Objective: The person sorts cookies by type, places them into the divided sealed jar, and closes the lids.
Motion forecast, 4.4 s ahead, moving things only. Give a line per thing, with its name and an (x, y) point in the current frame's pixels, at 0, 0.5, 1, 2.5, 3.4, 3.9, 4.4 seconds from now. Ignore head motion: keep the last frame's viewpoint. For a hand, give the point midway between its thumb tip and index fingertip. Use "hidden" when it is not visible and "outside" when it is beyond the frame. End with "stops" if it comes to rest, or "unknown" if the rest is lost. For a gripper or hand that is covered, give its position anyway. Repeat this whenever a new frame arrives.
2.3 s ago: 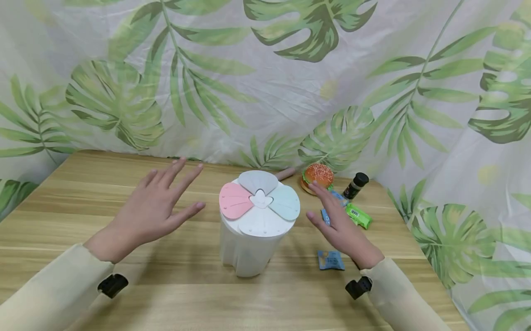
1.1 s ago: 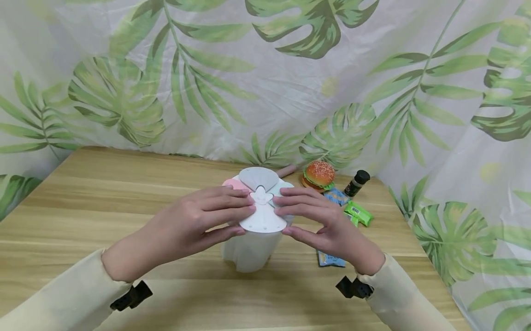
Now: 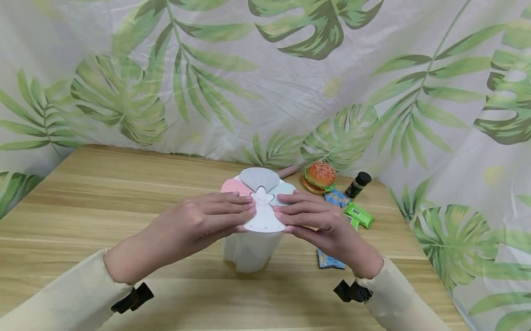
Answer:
white jar lid flap: (264, 219) (265, 215) (265, 204) (266, 192) stops
left hand: (240, 221) (241, 220) (242, 212) (241, 206) stops
right hand: (272, 223) (273, 219) (274, 206) (275, 187) (322, 206) stops

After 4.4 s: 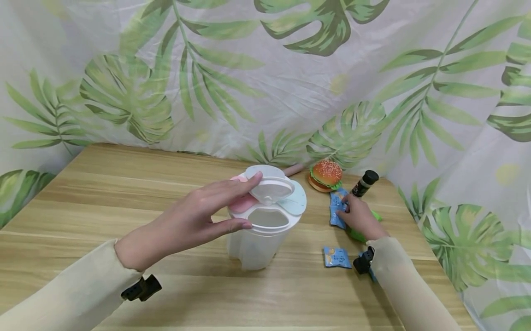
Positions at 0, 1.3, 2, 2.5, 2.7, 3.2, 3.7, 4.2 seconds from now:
blue cookie packet: (338, 216) (336, 218) (336, 219) (335, 221) (335, 220) (336, 216) (332, 195) (331, 172)
right hand: (328, 207) (326, 214) (326, 216) (325, 215) (325, 213) (326, 207) (324, 186) (326, 166)

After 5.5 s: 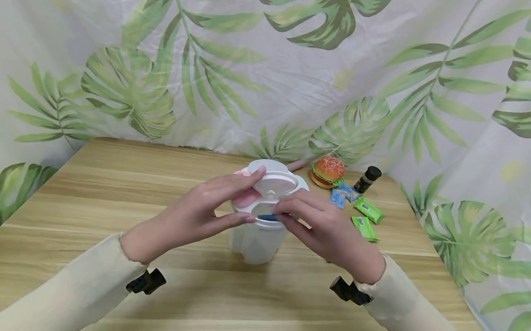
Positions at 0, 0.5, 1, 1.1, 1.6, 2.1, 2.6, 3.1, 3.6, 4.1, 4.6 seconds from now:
blue cookie packet: (269, 218) (254, 245) stops
blue cookie packet: (339, 254) (339, 254) (339, 254) (339, 254) (339, 254) (338, 249) (342, 257) (341, 254) (346, 214) (339, 185) (294, 191)
right hand: (266, 217) (269, 220) (307, 212) (310, 215) (318, 242) (320, 246) (322, 250) (320, 244) (333, 207) (331, 178) (285, 187)

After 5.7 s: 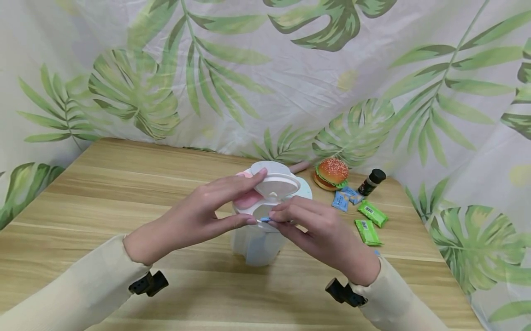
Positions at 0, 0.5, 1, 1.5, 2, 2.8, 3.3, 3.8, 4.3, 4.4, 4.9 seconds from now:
blue cookie packet: (266, 219) (267, 229) (266, 231) (267, 230) (265, 235) hidden hidden hidden hidden hidden hidden
blue cookie packet: (377, 254) (377, 254) (377, 254) (377, 254) (377, 254) (377, 254) (377, 254) (377, 266) (378, 268) (378, 269) (383, 268)
right hand: (263, 224) (258, 226) (259, 226) (262, 226) (255, 225) (309, 212) (348, 231) (361, 257) (362, 256) (363, 258) (365, 254)

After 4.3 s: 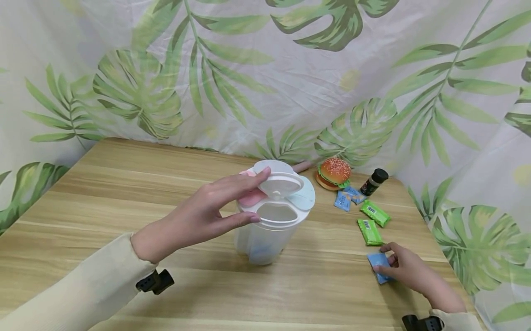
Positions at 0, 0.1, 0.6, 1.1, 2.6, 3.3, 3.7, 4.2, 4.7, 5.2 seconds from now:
blue cookie packet: (381, 268) (381, 268) (385, 267) (360, 231) (279, 210) (270, 218) (269, 240) stops
right hand: (365, 256) (365, 258) (368, 254) (350, 222) (281, 206) (268, 219) (268, 225) (284, 220) (329, 191) (331, 193)

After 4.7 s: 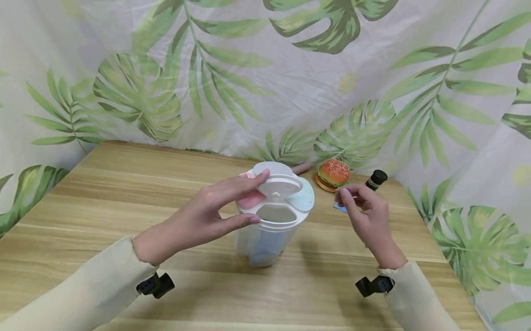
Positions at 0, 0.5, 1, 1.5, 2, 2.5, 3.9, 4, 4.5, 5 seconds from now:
blue cookie packet: (340, 205) (340, 201) (339, 202) (340, 206) (342, 213) (339, 214) (320, 169) (308, 176) (276, 198) (270, 212)
right hand: (328, 192) (331, 194) (327, 199) (327, 203) (328, 207) (325, 204) (321, 165) (313, 172) (276, 197) (268, 212)

